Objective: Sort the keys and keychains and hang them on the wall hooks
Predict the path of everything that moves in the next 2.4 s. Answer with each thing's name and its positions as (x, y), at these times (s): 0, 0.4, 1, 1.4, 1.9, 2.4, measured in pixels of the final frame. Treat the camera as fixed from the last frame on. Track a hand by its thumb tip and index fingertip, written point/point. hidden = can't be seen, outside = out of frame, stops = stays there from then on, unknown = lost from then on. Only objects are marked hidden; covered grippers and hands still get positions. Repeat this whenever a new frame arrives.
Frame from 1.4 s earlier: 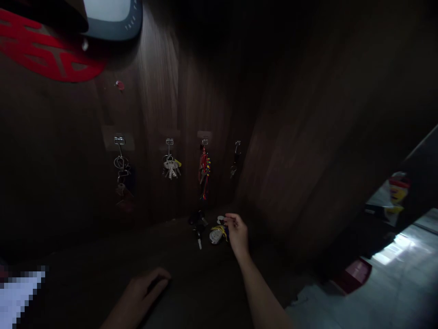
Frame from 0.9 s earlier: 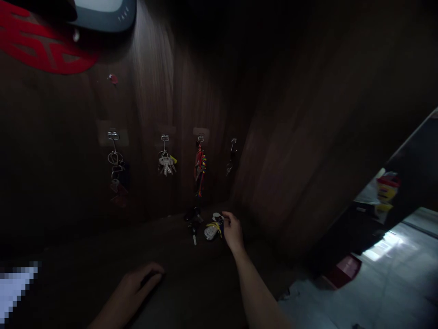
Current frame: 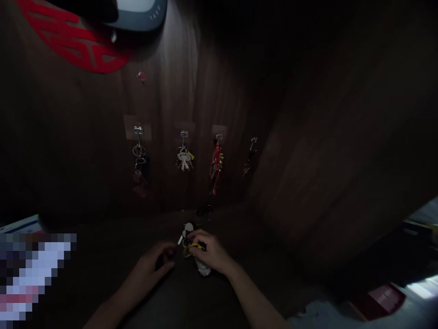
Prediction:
blue-headed key with yellow cord: (194, 247) (179, 251) (180, 244) (179, 250) (174, 249) (175, 255)
silver car-shaped keychain with ring and charm: (203, 265) (192, 269) stops
black key bunch with silver blade: (186, 235) (184, 226) stops
left hand: (172, 264)/(178, 250) (173, 264)/(178, 256) (168, 239)/(172, 248) (165, 239)/(176, 238) (170, 244)/(177, 244) (171, 241)/(176, 255)
right hand: (190, 250)/(190, 252) (181, 240)/(178, 251) (185, 235)/(185, 239) (182, 234)/(182, 236) (180, 240)/(187, 238) (177, 237)/(180, 242)

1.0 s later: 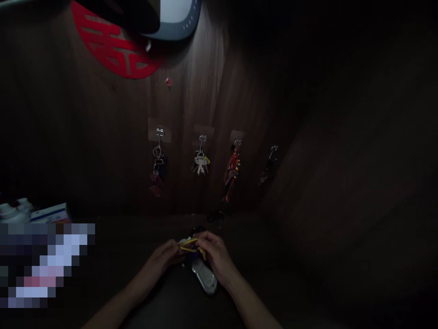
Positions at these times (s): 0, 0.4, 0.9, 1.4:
blue-headed key with yellow cord: (191, 249) (190, 256) (186, 254) (186, 261)
left hand: (180, 243)/(183, 252) (177, 242)/(188, 243) (183, 248)/(189, 249) (184, 245)/(187, 261)

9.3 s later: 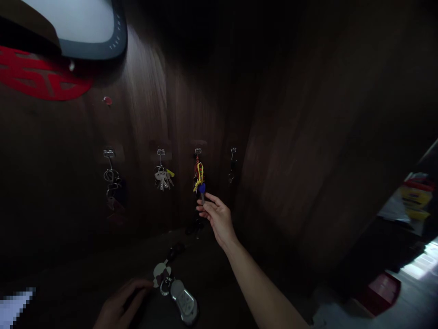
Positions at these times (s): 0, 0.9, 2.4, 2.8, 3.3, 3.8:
black key bunch with silver blade: (175, 250) (175, 250) (193, 252) (194, 261) (154, 277) (145, 287)
right hand: (204, 203)/(204, 194) (197, 248)/(192, 247) (194, 247)/(192, 247) (193, 251)/(189, 253) (149, 263)/(152, 267) (148, 275)/(144, 275)

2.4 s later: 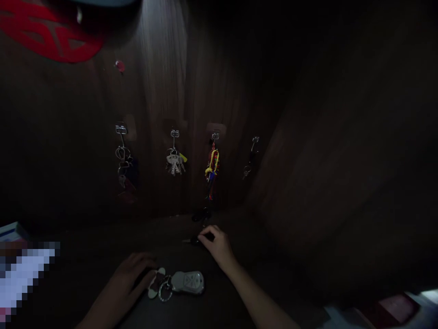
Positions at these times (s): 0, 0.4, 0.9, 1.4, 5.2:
black key bunch with silver blade: (198, 239) (199, 248) (159, 257) (150, 265) (246, 169)
left hand: (155, 276)/(160, 271) (150, 272)/(158, 268) (148, 270)/(151, 245) (146, 259)/(151, 252) unknown
right hand: (200, 235)/(198, 235) (199, 239)/(195, 240) (155, 245)/(158, 249) (154, 256)/(150, 255) (213, 215)/(210, 209)

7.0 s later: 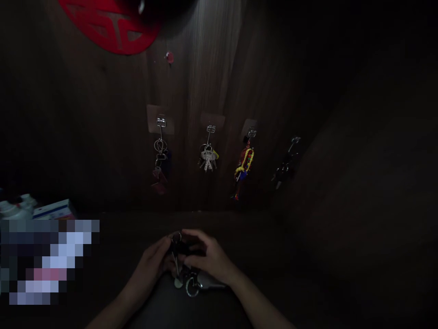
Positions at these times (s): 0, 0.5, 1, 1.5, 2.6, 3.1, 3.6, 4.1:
dark key set with black fob: (179, 249) (179, 245) (187, 243) (186, 248) (187, 250) (193, 251) (195, 244) (199, 242)
left hand: (174, 237)/(183, 233) (171, 236)/(181, 233) (177, 241)/(189, 247) (178, 245)/(189, 248) (179, 246)/(190, 253) (185, 251)/(192, 253) (183, 251)/(189, 242) (182, 253)/(187, 240)
right hand: (184, 262)/(182, 232) (184, 253)/(182, 239) (197, 235)/(195, 227) (195, 239)/(189, 231) (195, 244)/(191, 247) (202, 237)/(199, 240) (206, 234)/(204, 234) (209, 229)/(209, 232)

